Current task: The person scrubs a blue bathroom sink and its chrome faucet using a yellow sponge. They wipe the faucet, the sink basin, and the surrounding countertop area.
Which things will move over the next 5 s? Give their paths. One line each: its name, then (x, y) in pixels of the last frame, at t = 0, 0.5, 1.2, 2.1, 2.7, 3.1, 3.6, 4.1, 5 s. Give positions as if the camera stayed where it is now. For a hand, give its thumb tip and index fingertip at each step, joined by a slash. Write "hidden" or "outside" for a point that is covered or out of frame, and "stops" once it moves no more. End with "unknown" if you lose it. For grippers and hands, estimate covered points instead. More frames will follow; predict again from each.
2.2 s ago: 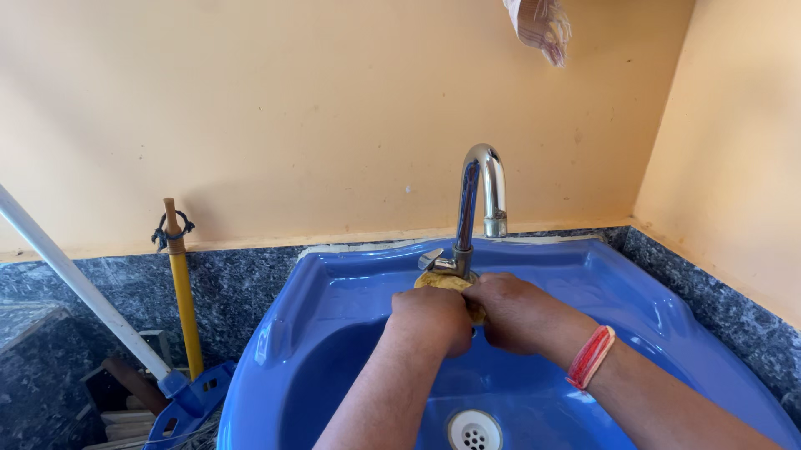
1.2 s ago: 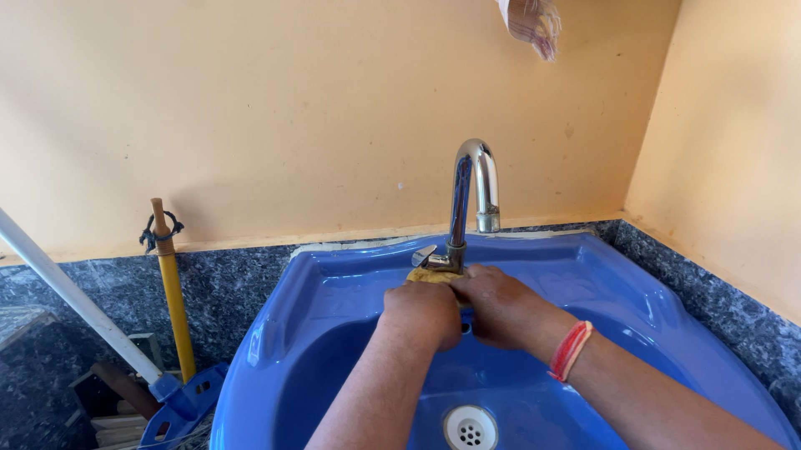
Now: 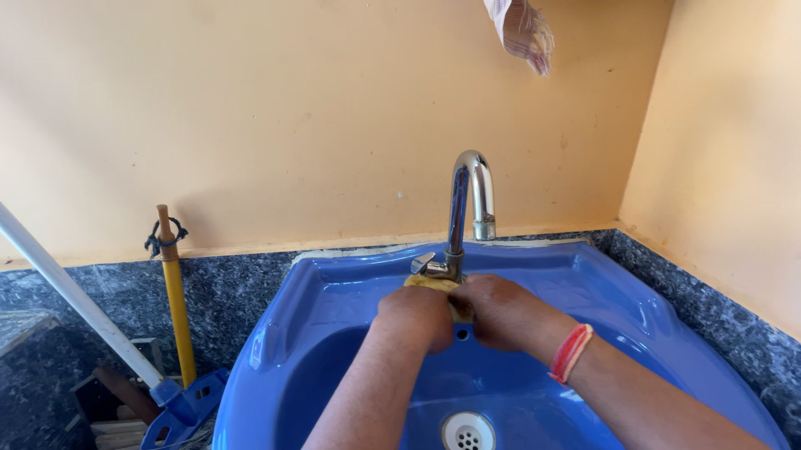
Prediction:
left hand: (437, 332)/(437, 320) (445, 337)/(443, 323) (436, 324)/(436, 302) (434, 320)/(430, 305) (426, 315)/(427, 291) (429, 322)/(436, 309) (428, 326)/(433, 312) (430, 333)/(433, 319) (447, 335)/(449, 323)
right hand: (475, 324)/(447, 307) (491, 324)/(459, 312) (475, 322)/(436, 289) (474, 324)/(433, 286) (454, 323)/(432, 288) (476, 300)/(463, 298) (460, 308)/(436, 295) (471, 310)/(449, 300) (478, 306)/(461, 305)

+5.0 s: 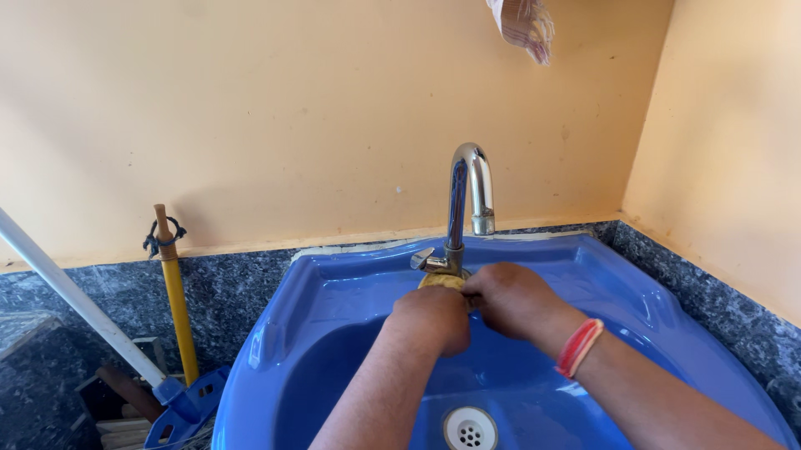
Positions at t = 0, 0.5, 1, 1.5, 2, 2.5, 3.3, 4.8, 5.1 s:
yellow sponge: (444, 284) (446, 282) (444, 282) (437, 280) (450, 285) (478, 286) (451, 290) (455, 288) (472, 283)
left hand: (447, 332)/(450, 319) (452, 329)/(457, 315) (453, 328)/(453, 313) (443, 325)/(442, 312) (439, 328)/(442, 314) (454, 316)/(460, 309) (414, 274)/(413, 253) (419, 286)/(421, 253) (419, 286)/(420, 256)
right hand: (479, 302)/(462, 301) (481, 300)/(469, 301) (477, 302)/(461, 297) (465, 300)/(449, 296) (479, 294)/(462, 293) (489, 291)/(484, 283) (453, 303)/(466, 289) (463, 300)/(473, 288) (467, 304)/(486, 288)

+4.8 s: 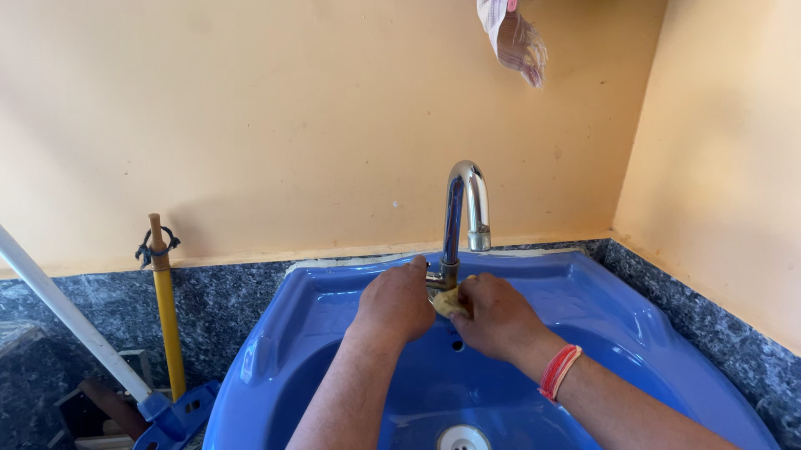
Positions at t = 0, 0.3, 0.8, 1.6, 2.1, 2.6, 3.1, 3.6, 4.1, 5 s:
yellow sponge: (449, 302) (466, 297) (473, 286) (430, 222) (455, 186) (445, 177) (444, 198) (443, 206) (447, 199) (457, 179)
left hand: (413, 301)/(415, 267) (414, 300)/(414, 270) (426, 269)/(414, 259) (415, 230)/(406, 191) (447, 196)/(455, 177) (437, 194)/(436, 176) (449, 216)/(445, 192) (452, 214)/(448, 193) (450, 211)/(456, 179) (461, 194)/(459, 162)
right hand: (457, 314)/(467, 302) (461, 318)/(480, 302) (490, 263)/(481, 279) (497, 249)/(483, 257) (483, 259)/(475, 267) (474, 267)/(478, 274) (468, 273)/(470, 283) (464, 281)/(466, 286) (457, 311)/(463, 311) (481, 346)/(488, 314)

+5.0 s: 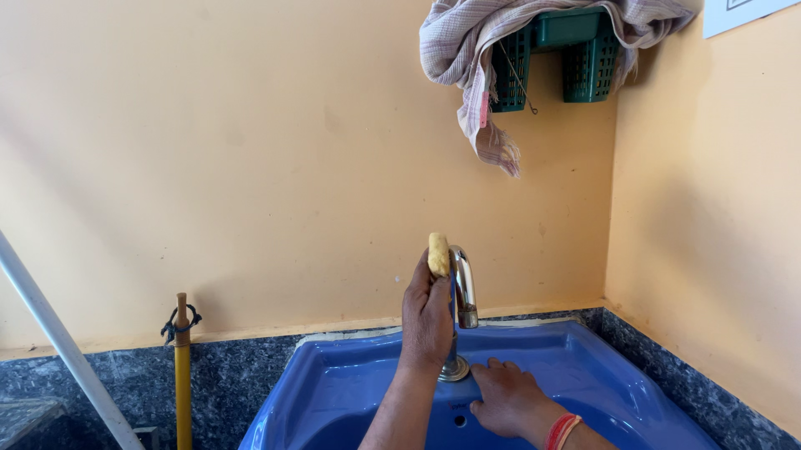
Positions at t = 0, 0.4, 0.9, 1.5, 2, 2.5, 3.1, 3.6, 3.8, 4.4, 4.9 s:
yellow sponge: (438, 257) (437, 261) (438, 255) (441, 245) (438, 250) (435, 258) (445, 243) (436, 256) (438, 247) (438, 251) (438, 256)
right hand: (473, 409)/(480, 376) (473, 407)/(481, 376) (471, 394)/(473, 347) (474, 317)/(480, 271) (491, 305)/(471, 268) (515, 300)/(469, 262) (517, 296)/(464, 263) (511, 301)/(465, 265) stops

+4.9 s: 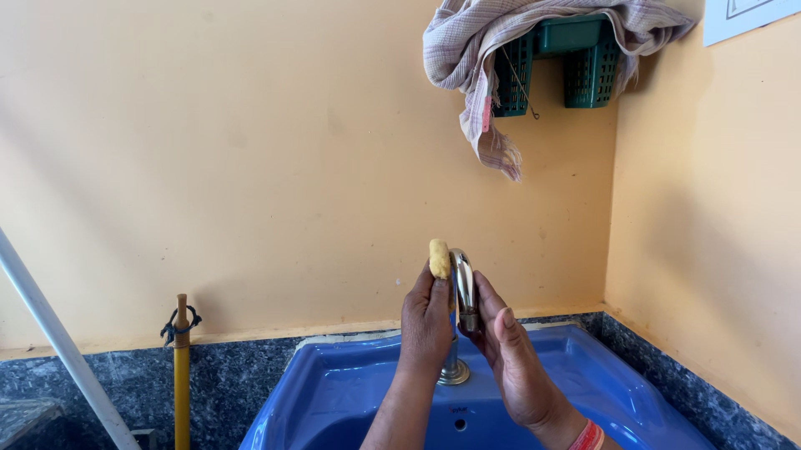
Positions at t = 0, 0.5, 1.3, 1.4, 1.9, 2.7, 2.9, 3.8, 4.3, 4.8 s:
yellow sponge: (439, 261) (450, 247) (434, 258) (443, 244) (436, 258) (436, 263) (436, 266) (422, 255) (433, 286) (433, 277)
left hand: (444, 269)/(449, 247) (443, 267)/(439, 240) (434, 268)/(443, 249) (440, 266)/(440, 244) (439, 276)/(437, 255) (439, 284)/(437, 269) (437, 288)/(438, 270) (420, 263)/(428, 260) (435, 295)/(436, 282) (434, 289)/(439, 281)
right hand: (511, 307)/(470, 269) (505, 308)/(468, 269) (499, 311)/(464, 269) (496, 306)/(467, 271) stops

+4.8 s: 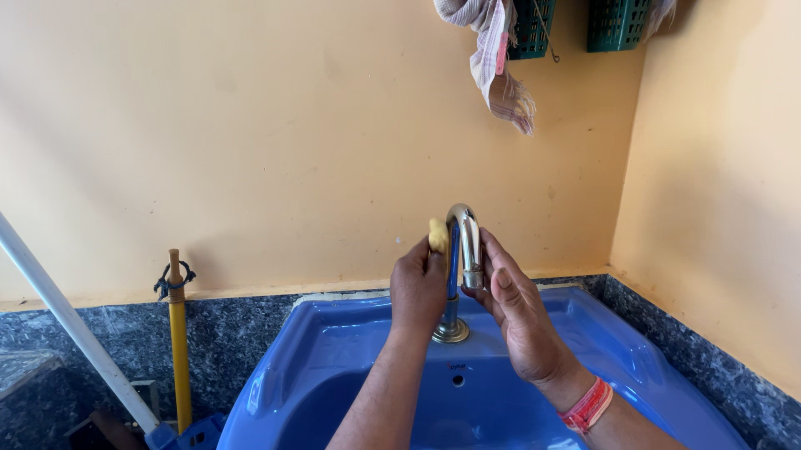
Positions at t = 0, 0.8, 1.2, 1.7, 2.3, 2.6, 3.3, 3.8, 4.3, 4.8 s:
yellow sponge: (438, 238) (437, 225) (434, 230) (437, 223) (435, 233) (435, 254) (437, 232) (437, 239) (443, 208) (450, 208)
left hand: (439, 250)/(444, 242) (436, 239)/(442, 222) (429, 241)/(442, 226) (432, 239)/(439, 224) (434, 244)/(441, 235) (437, 254)/(442, 255) (438, 242)/(442, 227) (440, 249)/(448, 238) (444, 224)/(445, 205) (446, 229)/(448, 205)

